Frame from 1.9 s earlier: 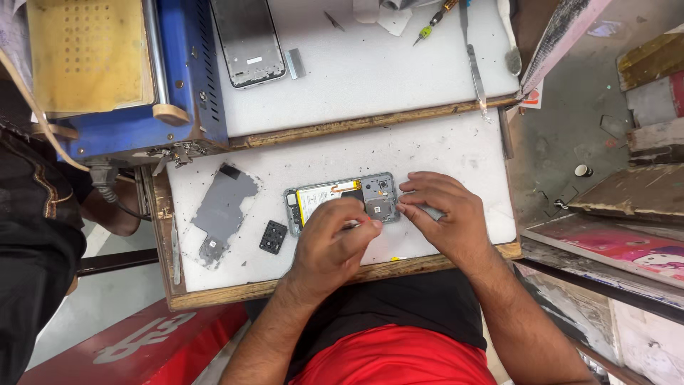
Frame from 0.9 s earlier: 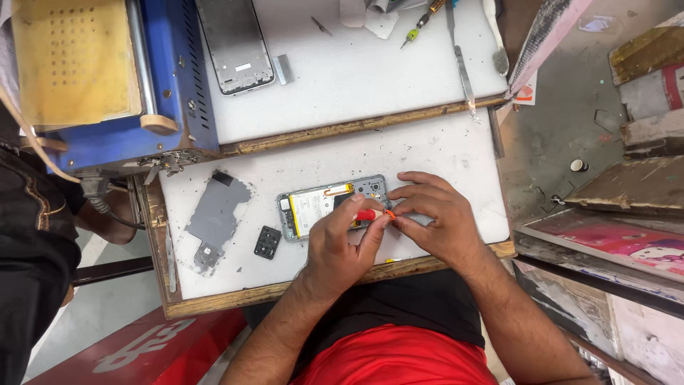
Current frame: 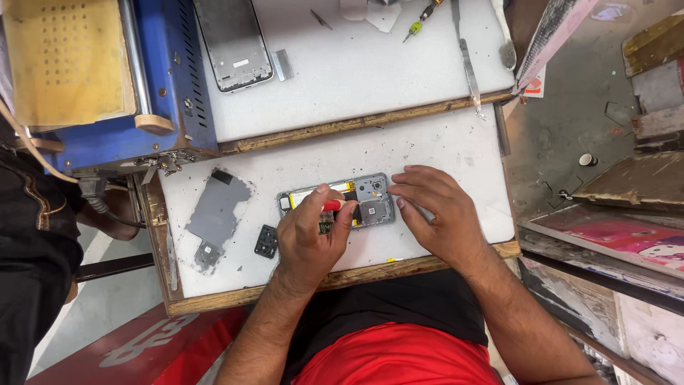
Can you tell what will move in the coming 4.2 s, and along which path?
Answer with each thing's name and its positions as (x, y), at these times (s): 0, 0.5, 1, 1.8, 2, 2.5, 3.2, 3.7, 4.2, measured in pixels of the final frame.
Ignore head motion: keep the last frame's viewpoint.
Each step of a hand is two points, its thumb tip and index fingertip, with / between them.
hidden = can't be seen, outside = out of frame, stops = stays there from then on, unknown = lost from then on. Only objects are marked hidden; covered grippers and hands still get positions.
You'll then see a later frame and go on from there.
red and white precision screwdriver with orange tip: (338, 204) (367, 203) (370, 204) hidden hidden hidden hidden hidden (333, 192)
left hand: (355, 205)/(324, 189) (383, 210)/(362, 191) (384, 210)/(365, 193) (380, 220)/(402, 202) (380, 211)/(402, 189) (383, 210)/(401, 190) (389, 214)/(405, 191) (386, 213)/(404, 191) (335, 199)/(323, 176)
right hand: (401, 202)/(392, 187) (401, 202)/(392, 188) (402, 201)/(392, 187) (402, 204)/(395, 187) (402, 203)/(396, 188) (402, 204)/(394, 191) (400, 207)/(394, 188) (393, 211)/(392, 189) (381, 205)/(381, 179)

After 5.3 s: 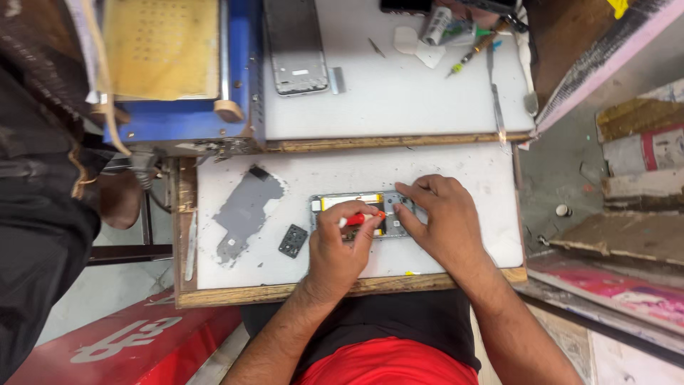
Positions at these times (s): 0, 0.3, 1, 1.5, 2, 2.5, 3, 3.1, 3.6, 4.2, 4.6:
red and white precision screwdriver with orange tip: (360, 219) (362, 220) (379, 228) (369, 250) (364, 238) (342, 278) (292, 281) (236, 263) (163, 236) (169, 239) (351, 229)
left hand: (377, 221)/(352, 208) (377, 220)/(353, 210) (372, 253)/(377, 244) (373, 260)/(366, 237) (363, 250)/(360, 228) (351, 284)/(344, 268) (295, 284)/(301, 269) (238, 268)/(237, 256) (181, 229)/(119, 227) (193, 231)/(129, 231) (363, 235)/(327, 208)
right hand: (399, 208)/(400, 186) (404, 212)/(402, 191) (408, 236)/(394, 214) (403, 236)/(391, 215) (403, 237)/(395, 208) (426, 228)/(423, 222) (416, 257)/(415, 260) (430, 245)/(429, 257) (541, 194)/(554, 185) (457, 210)/(454, 203) (399, 244)/(400, 223)

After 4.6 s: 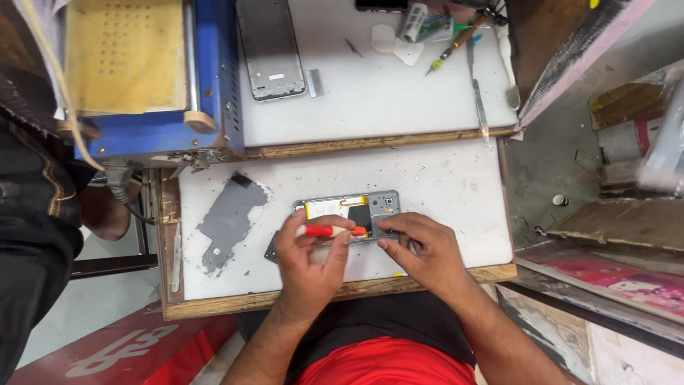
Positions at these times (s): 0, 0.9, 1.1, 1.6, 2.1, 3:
red and white precision screwdriver with orange tip: (329, 231) (349, 235) (349, 235) (354, 239) (362, 238) (386, 236)
left hand: (344, 235)/(303, 211) (363, 239)/(331, 215) (365, 240)/(332, 216) (370, 243)/(338, 221) (378, 236)/(351, 227) (398, 238)/(386, 225)
right hand: (381, 243)/(382, 222) (384, 242)/(384, 231) (386, 244)/(386, 235) (386, 245)/(388, 237) (395, 242)/(397, 212) (445, 211)/(429, 208)

